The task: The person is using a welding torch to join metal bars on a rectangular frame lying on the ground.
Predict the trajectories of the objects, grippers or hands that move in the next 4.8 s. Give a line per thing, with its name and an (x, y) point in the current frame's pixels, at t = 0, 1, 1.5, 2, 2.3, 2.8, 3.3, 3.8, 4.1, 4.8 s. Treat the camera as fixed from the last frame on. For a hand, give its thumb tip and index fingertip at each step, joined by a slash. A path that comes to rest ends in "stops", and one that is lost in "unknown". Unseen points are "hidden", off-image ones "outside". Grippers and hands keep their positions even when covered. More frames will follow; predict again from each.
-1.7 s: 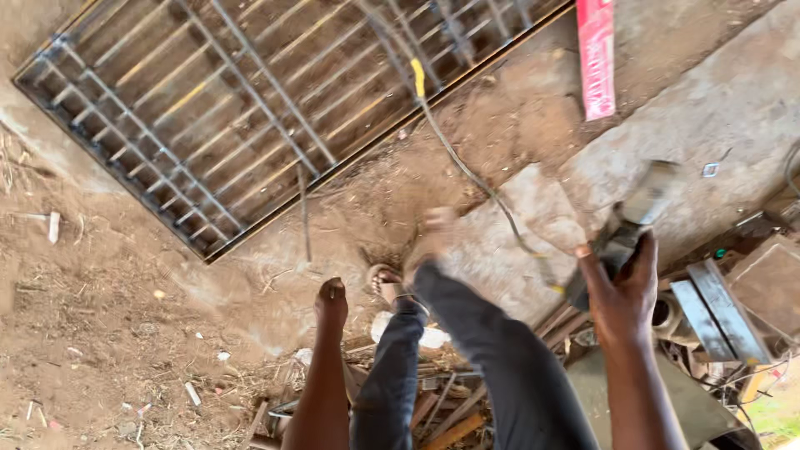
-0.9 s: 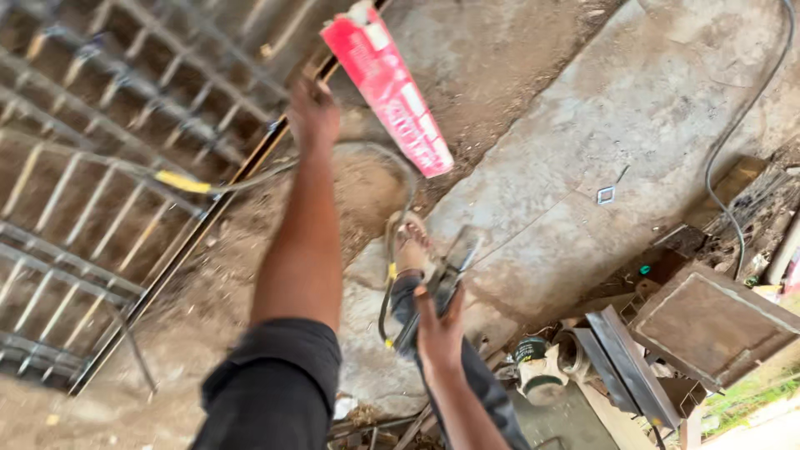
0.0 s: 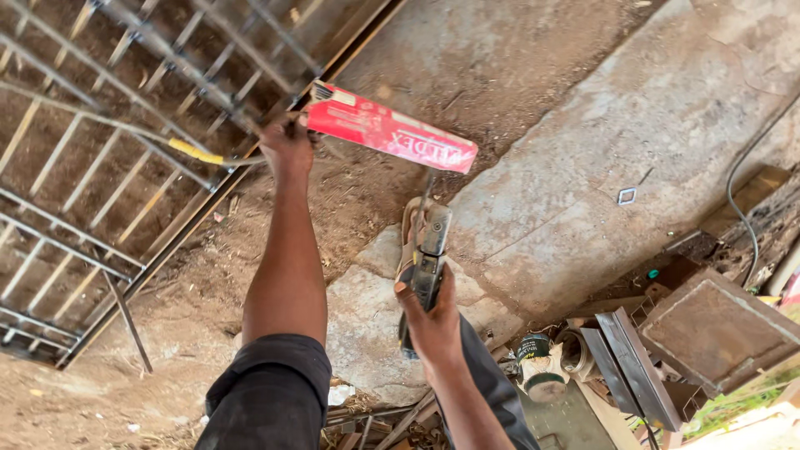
welding electrode holder with cable: (428, 273) (422, 289) (387, 314) (373, 325) (363, 330) (358, 339) (368, 321) (357, 327) (394, 305) (316, 308)
thin welding electrode: hidden (227, 146) (263, 436) (280, 443) (325, 387) (258, 365) (233, 364) (224, 368) (274, 291) (214, 250)
short dark metal rod: (126, 319) (126, 319) (126, 319) (126, 319) (126, 319) (126, 319) (126, 319) (126, 319) (126, 319) (213, 260)
red electrode box: (390, 130) (387, 188) stops
left hand: (304, 117)/(308, 118) (142, 176)/(157, 194) (254, 412)/(266, 422) (274, 448)/outside (348, 357)/(348, 347) (278, 346)/(280, 339) (259, 342)/(257, 342) (259, 348)/(263, 353) (202, 391)/(205, 381) (243, 290)/(248, 293)
right hand: (400, 289)/(438, 267) (408, 314)/(431, 271) (394, 350)/(382, 309) (385, 357)/(367, 320) (366, 360)/(363, 321) (375, 373)/(354, 339) (364, 352)/(361, 322) (359, 354)/(361, 316) (390, 310)/(393, 296) (314, 334)/(314, 306)

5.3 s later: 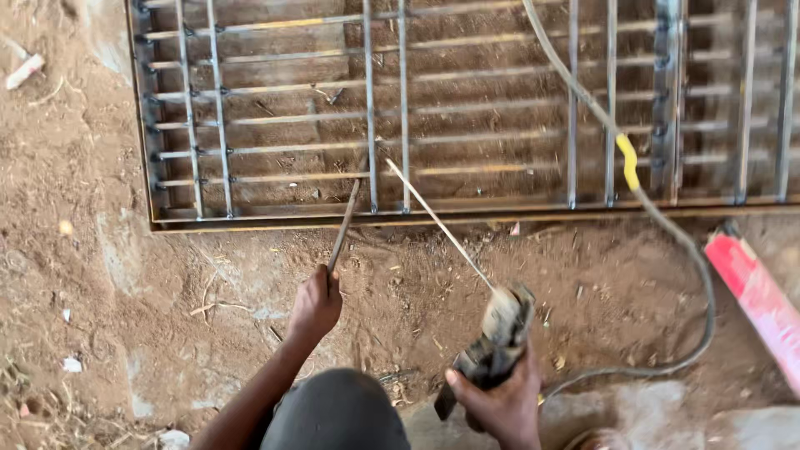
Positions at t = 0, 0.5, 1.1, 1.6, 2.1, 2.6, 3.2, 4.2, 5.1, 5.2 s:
welding electrode holder with cable: (494, 347) (461, 335) (462, 334) (497, 334) (452, 338) (478, 333) (464, 339) (473, 336) stops
thin welding electrode: (440, 224) (419, 220) (420, 219) (453, 222) (410, 221) (443, 207) (434, 228) (436, 224) stops
short dark metal rod: (342, 234) (345, 228) (345, 224) stops
left hand: (338, 280)/(326, 269) (336, 267)/(329, 268) (334, 267)/(330, 271) (340, 266)/(336, 269) (336, 264)/(332, 268) (340, 260)/(334, 258) (340, 261)/(341, 266) (341, 265)/(337, 268) stops
right hand: (453, 371)/(491, 329) (427, 351)/(461, 313) (426, 343)/(467, 306) (485, 327)/(493, 309) (425, 348)/(458, 309) (446, 343)/(484, 312) (434, 347)/(481, 303) (445, 343)/(474, 313) stops

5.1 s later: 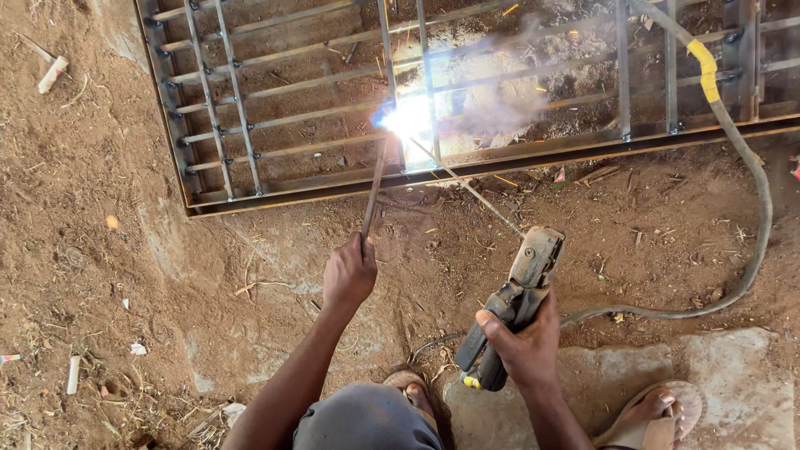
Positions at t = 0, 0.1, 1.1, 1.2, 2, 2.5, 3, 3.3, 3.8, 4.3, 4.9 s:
welding electrode holder with cable: (516, 304) (517, 303) (790, 204) outside (615, 248) (604, 235) (603, 231) (597, 229) (598, 227) stops
thin welding electrode: (464, 184) (466, 184) (569, 94) (608, 113) (532, 138) (533, 127) stops
short dark metal rod: (372, 196) (372, 196) (378, 184) (379, 182) (416, 176) (421, 166) (416, 166) (420, 170) (418, 168) stops
left hand: (367, 242)/(363, 249) (365, 246)/(362, 250) (375, 216)/(366, 221) (373, 221)/(366, 226) (419, 219)/(411, 231) (428, 207)/(418, 214) (421, 209)/(414, 218) (424, 206)/(427, 222) (422, 204)/(419, 220) (422, 210)/(424, 227) (421, 212)/(415, 218)
right hand: (485, 314)/(514, 280) (485, 313)/(514, 279) (700, 293)/(761, 175) (746, 317)/outside (573, 266)/(604, 230) (562, 248)/(591, 213) (562, 243)/(586, 207) (559, 241)/(583, 207) (560, 235)/(589, 200) (560, 235)/(586, 203) (558, 233)/(584, 191)

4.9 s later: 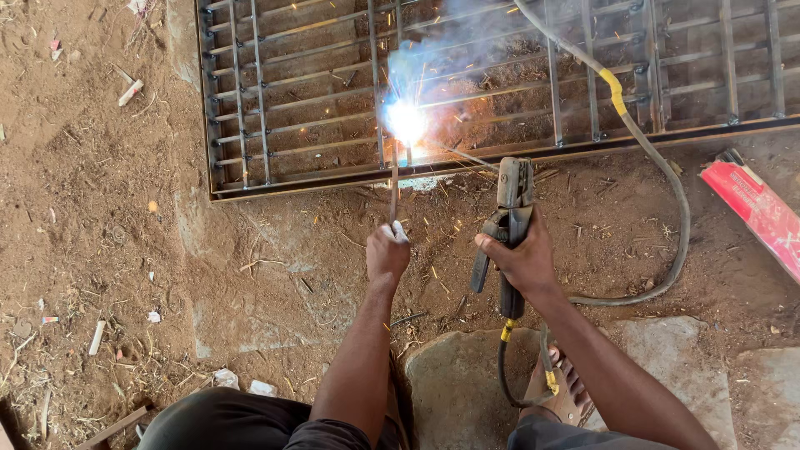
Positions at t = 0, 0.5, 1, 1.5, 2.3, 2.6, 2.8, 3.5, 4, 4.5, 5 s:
welding electrode holder with cable: (512, 231) (515, 230) (515, 231) (525, 231) (447, 212) (380, 196) (383, 197) (396, 200) (394, 196) (387, 193) (385, 193)
thin welding electrode: (459, 153) (461, 150) (462, 153) (468, 133) (388, 118) (334, 122) (346, 132) (362, 138) (360, 135) (355, 135) (352, 135)
short dark metal rod: (394, 190) (397, 188) (399, 190) (404, 194) (441, 156) (418, 144) (418, 146) (424, 153) (426, 147) (420, 145) (419, 145)
left hand: (396, 229)/(392, 235) (396, 221)/(397, 237) (402, 228)/(397, 228) (404, 224)/(404, 237) (446, 194)/(446, 197) (430, 190)/(436, 190) (432, 193)/(441, 196) (443, 200)/(452, 207) (441, 192)/(453, 198) (435, 190)/(447, 189) (434, 188)/(445, 187)
right hand: (479, 239)/(503, 207) (482, 240)/(506, 213) (482, 238)/(506, 213) (487, 243)/(514, 210) (450, 241)/(458, 189) (374, 223)/(398, 188) (374, 215)/(400, 184) (389, 217)/(412, 192) (385, 211)/(407, 192) (378, 208)/(401, 186) (376, 210)/(397, 185)

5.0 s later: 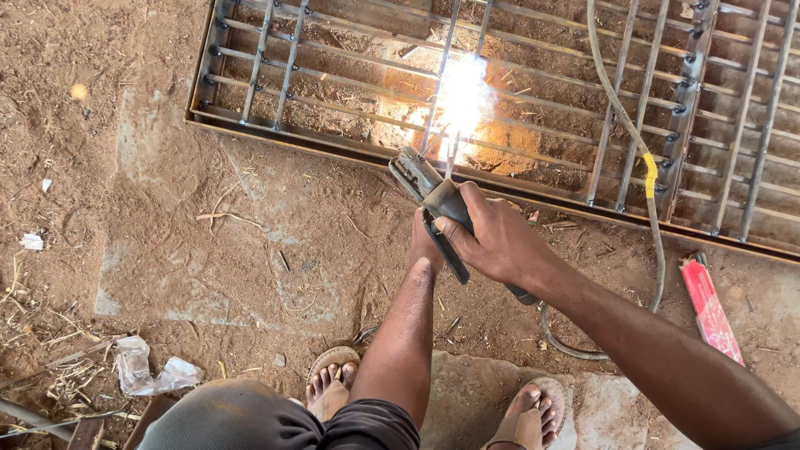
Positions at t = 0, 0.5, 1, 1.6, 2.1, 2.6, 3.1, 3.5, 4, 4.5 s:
welding electrode holder with cable: (448, 207) (445, 207) (447, 205) (453, 204) (451, 204) (451, 204) (431, 208) (430, 206) stops
thin welding electrode: (438, 131) (434, 134) (439, 132) (445, 133) (444, 131) (445, 135) (417, 130) stops
left hand: (451, 209)/(457, 210) (448, 203)/(460, 201) (456, 210)/(464, 208) (463, 215)/(463, 213) (457, 211)/(464, 207) (463, 215)/(465, 211) (453, 210)/(461, 200) stops
right hand: (440, 224)/(455, 202) (439, 223)/(456, 200) (443, 222)/(461, 211) (445, 220)/(467, 200) (444, 219)/(464, 201) (443, 219)/(464, 201) (422, 227)/(438, 210) (425, 222)/(439, 199) stops

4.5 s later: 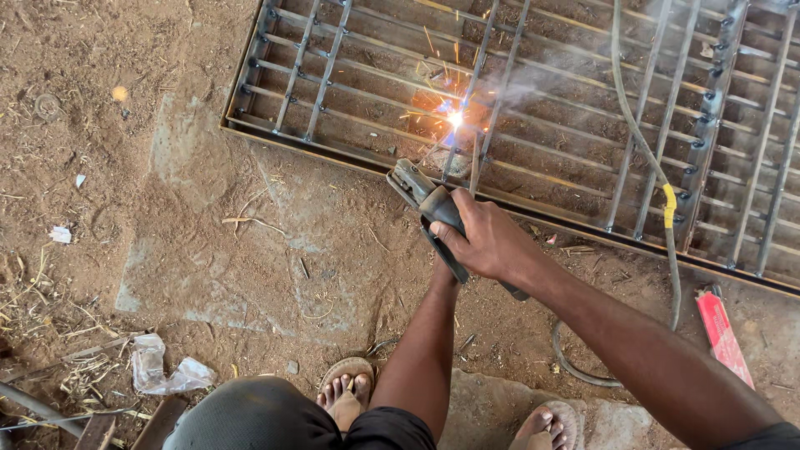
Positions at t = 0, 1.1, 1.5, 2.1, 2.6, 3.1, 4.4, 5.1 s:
welding electrode holder with cable: (441, 212) (436, 212) (435, 210) (433, 212) (431, 219) (686, 241) (614, 255) (579, 246)
thin welding electrode: (435, 145) (432, 146) (432, 146) (431, 147) (406, 137) (603, 97) (599, 169) (574, 169)
short dark metal rod: (474, 171) (471, 173) (473, 173) (472, 177) (473, 180) (480, 214) (484, 185) (496, 187)
left hand: (457, 212)/(469, 209) (460, 222)/(466, 210) (477, 223)/(472, 213) (472, 225)/(469, 212) (465, 225)/(468, 219) (483, 247)/(474, 248) (485, 223)/(470, 214) (495, 213)/(484, 230)
right hand: (434, 229)/(454, 211) (429, 226)/(451, 213) (430, 225)/(450, 212) (426, 225)/(448, 211) (423, 240)/(436, 217) (690, 279)/(702, 210) (590, 257)/(612, 237) (556, 246)/(578, 232)

